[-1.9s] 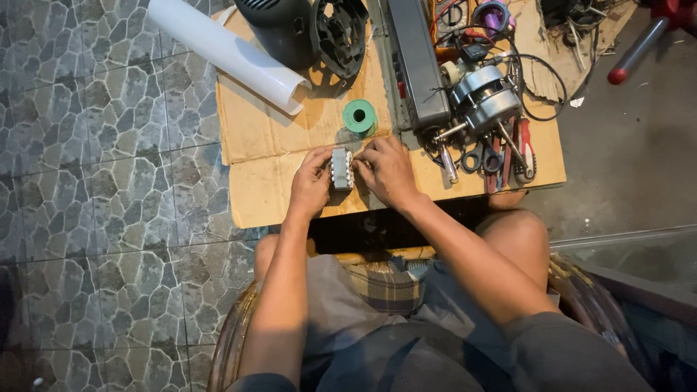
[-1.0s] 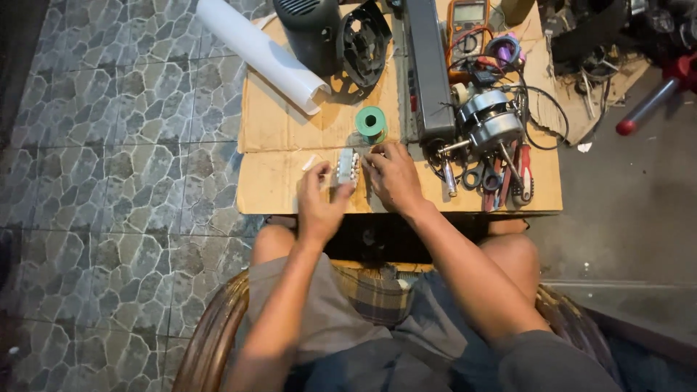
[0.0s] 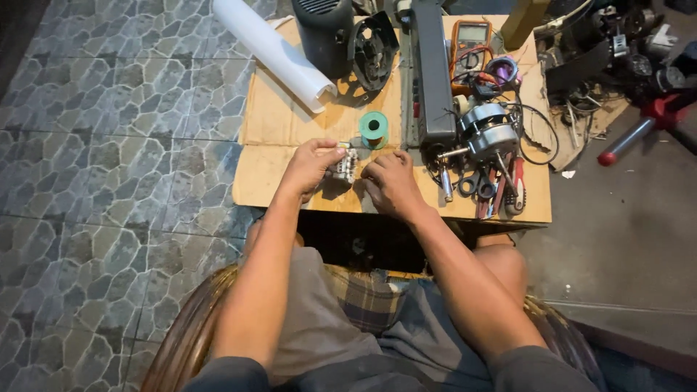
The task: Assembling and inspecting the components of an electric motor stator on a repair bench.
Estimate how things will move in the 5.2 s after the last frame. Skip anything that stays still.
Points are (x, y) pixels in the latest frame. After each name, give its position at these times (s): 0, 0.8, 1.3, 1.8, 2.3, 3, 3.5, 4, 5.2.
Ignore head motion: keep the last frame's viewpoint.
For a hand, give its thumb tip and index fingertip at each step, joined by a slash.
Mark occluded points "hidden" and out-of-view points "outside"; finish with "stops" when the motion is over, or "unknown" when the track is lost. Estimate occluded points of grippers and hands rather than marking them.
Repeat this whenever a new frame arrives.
motor stator with white slot liners: (343, 163) (333, 154) (333, 155) (332, 152) (330, 150) (338, 150) stops
left hand: (342, 151)/(332, 142) (329, 156)/(322, 135) (327, 160)/(321, 140) (324, 158)/(316, 137) (322, 157)/(315, 136) (331, 167)/(330, 137) (326, 165)/(329, 136) stops
right hand: (367, 182)/(368, 178) (360, 183)/(358, 175) (357, 185)/(356, 184) (356, 185)/(350, 178) (354, 186)/(343, 172) (355, 185)/(346, 172) stops

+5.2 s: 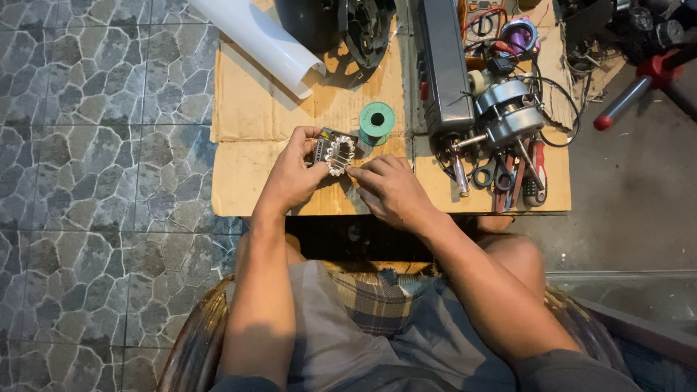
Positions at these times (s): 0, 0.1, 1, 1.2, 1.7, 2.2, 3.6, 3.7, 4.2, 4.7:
green spool of copper wire: (377, 122) (377, 122) (377, 122) (377, 122) (377, 122) (377, 122) (382, 81) (382, 89) stops
left hand: (322, 166)/(324, 135) (322, 166)/(323, 135) (335, 162)/(329, 136) (347, 169)/(327, 135) (339, 171)/(313, 153) (347, 169)/(311, 148) (338, 180)/(312, 155) (337, 178)/(311, 154) (342, 175)/(311, 154) (343, 177)/(313, 154)
right hand: (360, 190)/(349, 173) (360, 189)/(349, 174) (363, 185)/(354, 171) (367, 181)/(360, 172) (363, 182)/(370, 178) (376, 178)/(378, 173) (365, 114)/(373, 103) (373, 160)/(369, 153) (377, 173)/(382, 161) (361, 155)/(369, 152)

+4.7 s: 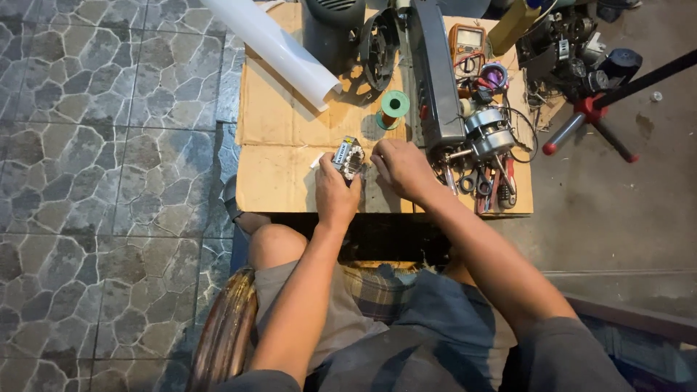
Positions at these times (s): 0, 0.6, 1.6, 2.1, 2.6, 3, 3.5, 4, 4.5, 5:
left hand: (358, 177)/(334, 157) (357, 175)/(334, 157) (357, 180)/(335, 157) (355, 181)/(337, 158) (358, 179)/(337, 157) (348, 182)/(339, 156) (352, 195)/(349, 162) (340, 169)/(349, 159) (343, 165)/(353, 161) (337, 165)/(341, 162)
right hand: (373, 160)/(379, 158) (372, 162)/(368, 169) (363, 165)/(360, 161) (365, 179)/(356, 174) (369, 169)/(366, 166) (363, 172)/(362, 168) (364, 170)/(371, 160) (370, 170)/(374, 158) (380, 166)/(376, 156) (362, 173)/(362, 167)

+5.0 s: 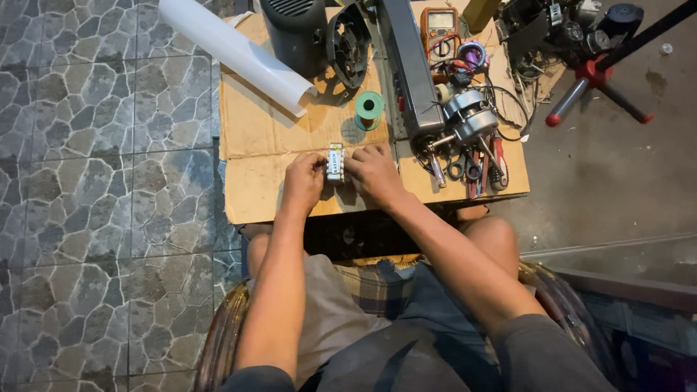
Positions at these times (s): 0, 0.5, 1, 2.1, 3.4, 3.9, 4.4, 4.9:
motor stator with white slot liners: (335, 163) (339, 164) (339, 163) (339, 162) (351, 165) (333, 165) stops
left hand: (321, 168)/(325, 163) (326, 168)/(325, 166) (323, 166)/(323, 168) (324, 166)/(324, 164) (331, 165)/(331, 166) (322, 166)/(322, 160) (325, 165)/(324, 159) (304, 95)/(252, 58)
right hand: (346, 172)/(345, 166) (398, 130)/(410, 96) (420, 108)/(436, 64) (365, 174)/(360, 168) (352, 192)/(359, 143) (331, 188)/(323, 139) (336, 187)/(336, 138) (451, 174)/(449, 162)

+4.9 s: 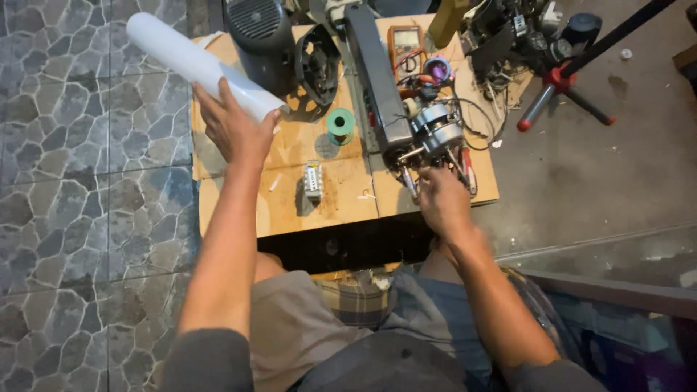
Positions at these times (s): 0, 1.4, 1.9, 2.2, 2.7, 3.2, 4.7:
roll of white insulation film: (205, 69) (218, 140) (187, 132) (178, 144) (287, 139) (278, 152) (260, 138)
black-handled scissors: (438, 174) (427, 201) (396, 232) (342, 255) (328, 272) (338, 260) (426, 179)
left hand: (276, 115)/(222, 82) (240, 203)/(235, 200) (254, 206)/(211, 195) (268, 217)/(220, 196) (265, 237)/(259, 207) (258, 250)/(278, 214) (284, 229)/(284, 209)
right hand: (423, 186)/(421, 175) (430, 210)/(431, 206) (393, 242)/(387, 235) (335, 287)/(332, 254) (324, 287)/(320, 259) (326, 281)/(324, 265) (424, 196)/(434, 176)

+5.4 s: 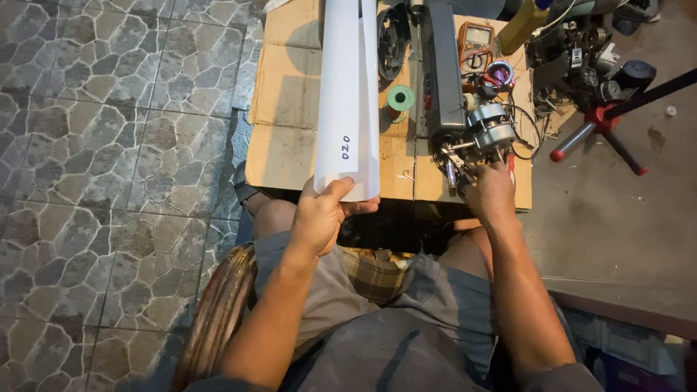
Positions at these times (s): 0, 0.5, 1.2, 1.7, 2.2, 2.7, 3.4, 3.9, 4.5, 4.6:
roll of white insulation film: (348, 93) (362, 89) (274, 52) (310, 57) (334, 63) stops
small white piece of insulation film: hidden hidden hidden (412, 170) (381, 161) (386, 150) (385, 145) (397, 148) (379, 159) (385, 153)
left hand: (350, 179)/(350, 163) (357, 187)/(352, 176) (275, 141)/(277, 129) (308, 142)/(286, 112) (375, 167)/(353, 142) (357, 167)/(344, 150) (355, 164)/(349, 153) (358, 167)/(353, 157) stops
right hand: (468, 187)/(470, 177) (367, 191)/(367, 177) (393, 163)/(387, 159) (414, 174)/(410, 161) (385, 160)/(381, 159) (393, 149)/(389, 149) (392, 145)/(387, 145) (402, 149)/(402, 147) (386, 162)/(382, 157) (391, 157)/(387, 153)

